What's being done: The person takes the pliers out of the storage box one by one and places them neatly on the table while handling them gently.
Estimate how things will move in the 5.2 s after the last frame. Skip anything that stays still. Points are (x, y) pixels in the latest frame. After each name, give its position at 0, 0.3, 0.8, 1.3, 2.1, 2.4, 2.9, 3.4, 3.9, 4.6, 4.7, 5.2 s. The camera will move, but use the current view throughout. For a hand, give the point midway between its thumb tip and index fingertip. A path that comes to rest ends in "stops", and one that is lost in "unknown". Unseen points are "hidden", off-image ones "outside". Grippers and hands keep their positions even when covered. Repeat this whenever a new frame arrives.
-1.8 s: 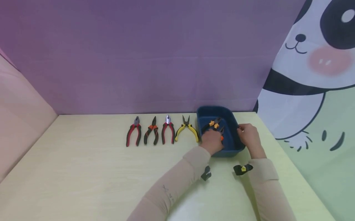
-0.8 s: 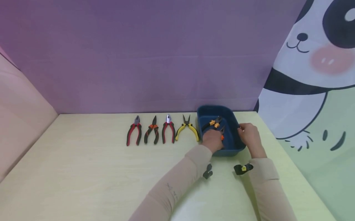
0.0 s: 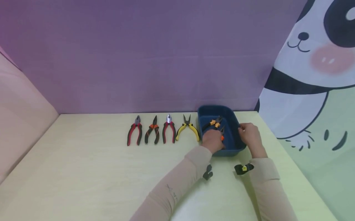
orange-handled needle-nose pliers: (222, 136) (222, 135) (224, 131) (224, 128) (223, 125) (222, 124) (212, 124) (201, 125) (187, 125) (170, 127) (167, 127) (153, 127)
left hand: (224, 145) (224, 145) (225, 141) (225, 138) (223, 134) (221, 135) (211, 135) (201, 136) (186, 135) (171, 137) (167, 136) (154, 136)

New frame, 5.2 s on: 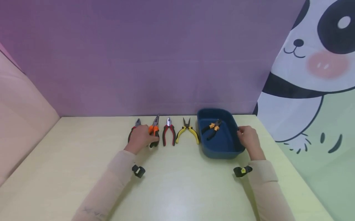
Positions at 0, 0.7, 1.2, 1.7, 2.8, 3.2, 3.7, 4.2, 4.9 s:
orange-handled needle-nose pliers: (154, 130) (137, 130) (129, 131) (123, 132) stops
left hand: (154, 138) (138, 138) (130, 138) (125, 139) (124, 140) (124, 140) (123, 141) (122, 137) (139, 127)

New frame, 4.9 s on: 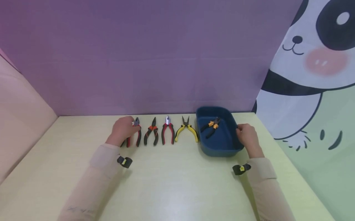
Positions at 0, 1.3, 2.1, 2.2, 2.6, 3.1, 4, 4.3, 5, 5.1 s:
left hand: (137, 126) (178, 124) (195, 124) (197, 125) (204, 127) (212, 129) (217, 130) (218, 131) (214, 129) (214, 129)

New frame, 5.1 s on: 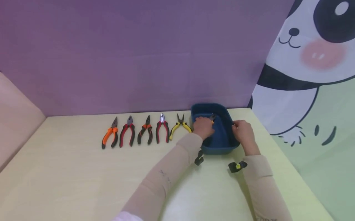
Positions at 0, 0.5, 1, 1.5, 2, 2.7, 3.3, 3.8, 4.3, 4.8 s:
black-handled pliers with light orange collars: (210, 121) (209, 121) (209, 122) (209, 122) (211, 125) (213, 125) (216, 119) (212, 116) (206, 114) (193, 114)
left hand: (210, 126) (210, 128) (209, 128) (209, 128) (211, 130) (213, 132) (215, 129) (211, 129) (204, 126) (192, 124)

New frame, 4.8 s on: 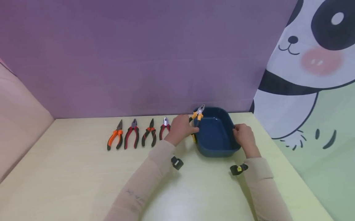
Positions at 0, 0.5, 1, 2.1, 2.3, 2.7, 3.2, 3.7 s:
black-handled pliers with light orange collars: (197, 117) (183, 118) (167, 120) (134, 121) (129, 122) (120, 123) (112, 124) (107, 128)
left hand: (195, 127) (182, 129) (166, 131) (134, 132) (129, 133) (120, 134) (112, 135) (107, 138)

